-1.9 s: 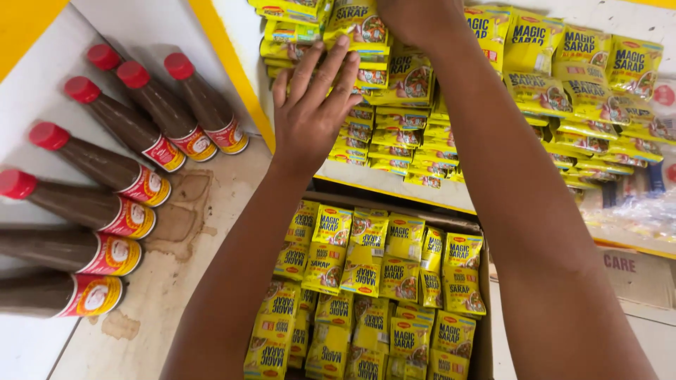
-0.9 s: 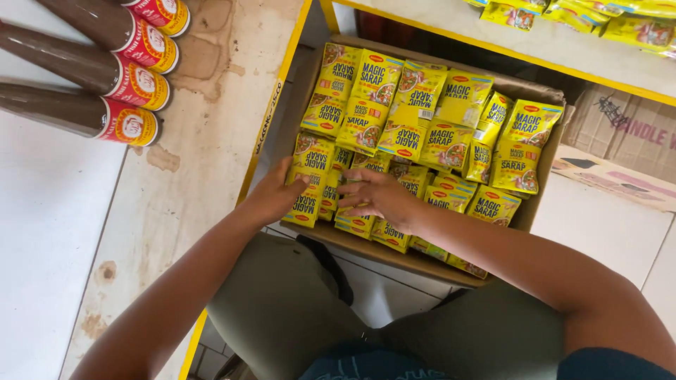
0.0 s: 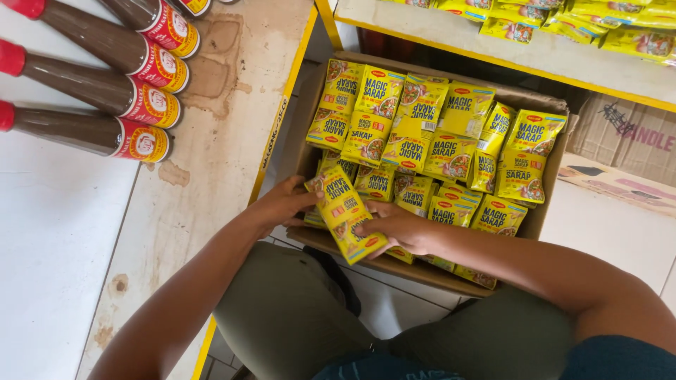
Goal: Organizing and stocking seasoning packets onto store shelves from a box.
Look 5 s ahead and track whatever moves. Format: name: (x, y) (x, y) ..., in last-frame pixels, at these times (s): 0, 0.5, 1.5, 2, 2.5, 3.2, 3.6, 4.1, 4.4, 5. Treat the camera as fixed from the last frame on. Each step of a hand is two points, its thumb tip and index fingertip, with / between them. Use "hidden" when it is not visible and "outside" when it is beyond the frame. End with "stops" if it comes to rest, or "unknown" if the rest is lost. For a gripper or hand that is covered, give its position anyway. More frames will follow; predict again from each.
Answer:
yellow Magic Sarap packet bundle: (345, 213) (362, 224) (432, 183) hidden hidden hidden hidden hidden outside hidden
left hand: (321, 195)/(307, 181) (324, 206)/(325, 193) (374, 236)/(375, 205) outside outside outside outside outside outside (414, 179)/(413, 168)
right hand: (357, 228)/(350, 211) (395, 232)/(380, 204) (455, 184)/(470, 113) outside unknown

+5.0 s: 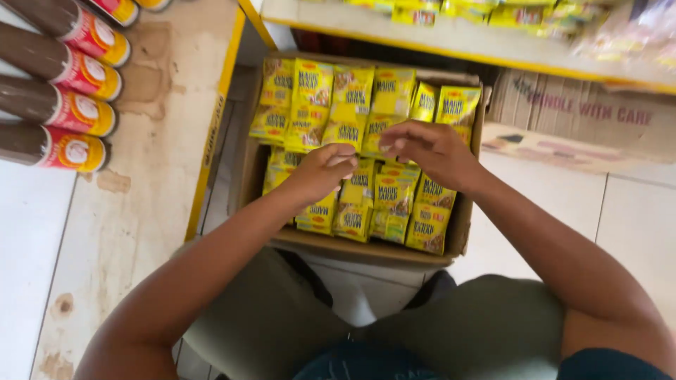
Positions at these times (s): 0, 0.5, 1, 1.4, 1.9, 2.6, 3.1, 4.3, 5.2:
yellow Magic Sarap packet bundle: (390, 109) (390, 109) (393, 121) (391, 134) (406, 137) (489, 59) outside outside hidden
left hand: (354, 163)/(355, 155) (356, 172)/(360, 172) (359, 162)/(364, 164) (362, 161)/(363, 172) (387, 190)/(373, 158) (401, 156)/(395, 93) outside outside (434, 20)/outside
right hand: (400, 141)/(387, 133) (426, 137)/(419, 128) (394, 126)/(399, 121) (395, 138)/(395, 128) (409, 144)/(406, 122) (498, 54)/(487, 21) outside outside outside

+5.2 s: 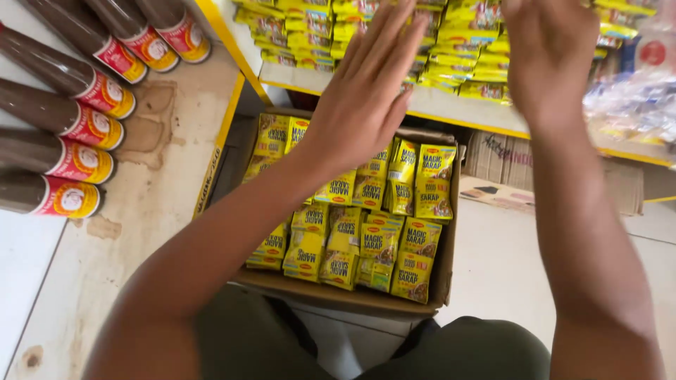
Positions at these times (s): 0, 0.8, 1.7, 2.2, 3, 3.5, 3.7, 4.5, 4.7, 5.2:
yellow Magic Sarap packet bundle: (337, 188) (337, 188) (371, 167) (438, 203) outside outside outside outside outside outside
left hand: (409, 91)/(414, 24) (336, 201)/(338, 209) (345, 201)/(347, 197) (356, 161)/(354, 145) outside outside outside outside outside (444, 49)/(451, 17)
right hand: (504, 36)/(500, 54) (378, 199)/(371, 191) (376, 168)/(371, 153) (459, 196)/(428, 160) outside outside outside outside outside (531, 36)/outside

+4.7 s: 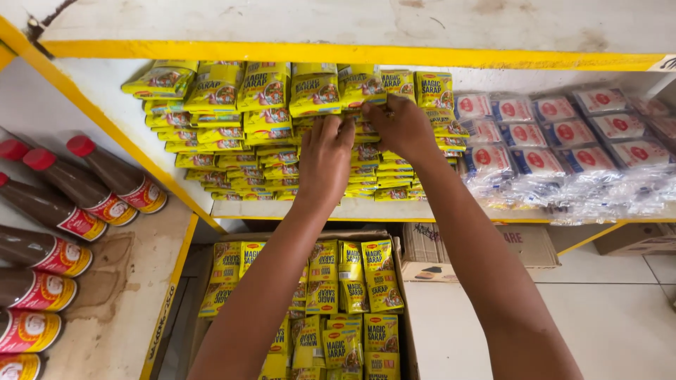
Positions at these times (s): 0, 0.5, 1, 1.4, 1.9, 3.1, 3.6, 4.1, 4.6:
yellow Magic Sarap packet bundle: (250, 259) (250, 259) (250, 259) (243, 298) (252, 301) (464, 181) (424, 99) (416, 90) (403, 88)
left hand: (344, 143)/(348, 121) (336, 197)/(335, 180) (298, 340)/(293, 333) (224, 318)/(223, 311) (245, 324)/(250, 320) (427, 234)/(416, 188) (414, 125)/(402, 92) (430, 129)/(396, 95) (431, 154)/(406, 114)
right hand: (364, 109)/(375, 124) (386, 182)/(383, 160) (321, 317)/(313, 310) (276, 306)/(271, 295) (269, 314)/(266, 304) (478, 211)/(473, 163) (446, 96)/(437, 72) (432, 84)/(421, 71) (419, 78)/(412, 70)

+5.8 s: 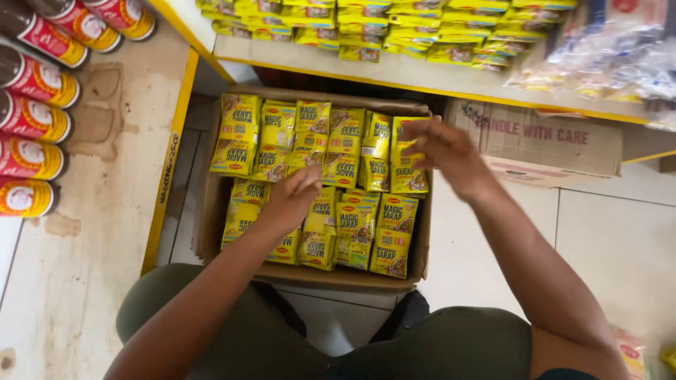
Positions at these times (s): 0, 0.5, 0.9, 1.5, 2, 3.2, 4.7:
yellow Magic Sarap packet bundle: (236, 134) (236, 134) (209, 157) (209, 148) (236, 157) outside outside
left hand: (318, 183)/(318, 166) (289, 193)/(287, 182) (209, 190)/(192, 193) (204, 165)/(193, 169) (207, 156)/(183, 135) outside outside
right hand: (422, 137)/(409, 124) (361, 166)/(350, 158) (249, 148)/(245, 139) (229, 155)/(230, 144) (268, 176)/(252, 122) outside outside

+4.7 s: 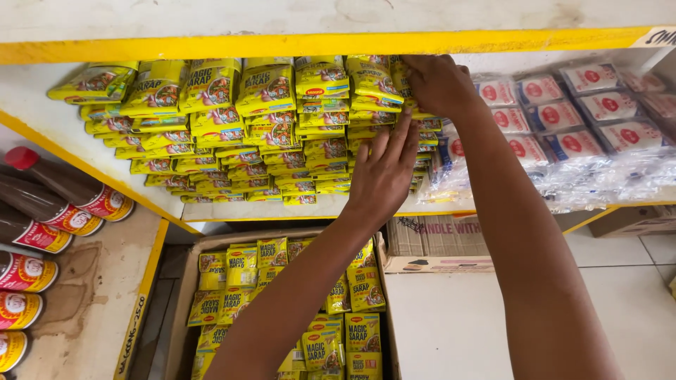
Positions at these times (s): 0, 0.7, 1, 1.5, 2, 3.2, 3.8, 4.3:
yellow Magic Sarap packet bundle: (407, 84) (403, 89) (405, 93) hidden hidden hidden hidden (335, 112)
yellow Magic Sarap packet bundle: (363, 349) (363, 349) (363, 349) (363, 349) (363, 349) outside (331, 377) (292, 339)
left hand: (402, 152)/(412, 122) (379, 105)/(374, 79) (387, 123)/(386, 86) (281, 322)/(285, 301) outside outside/(319, 378) outside/(317, 375) outside/(261, 349)
right hand: (411, 71)/(403, 53) (412, 86)/(406, 74) (418, 96)/(406, 69) (326, 276)/(313, 264) (343, 369)/(340, 350) (357, 361)/(358, 351) (328, 334)/(325, 312) (279, 312)/(276, 293)

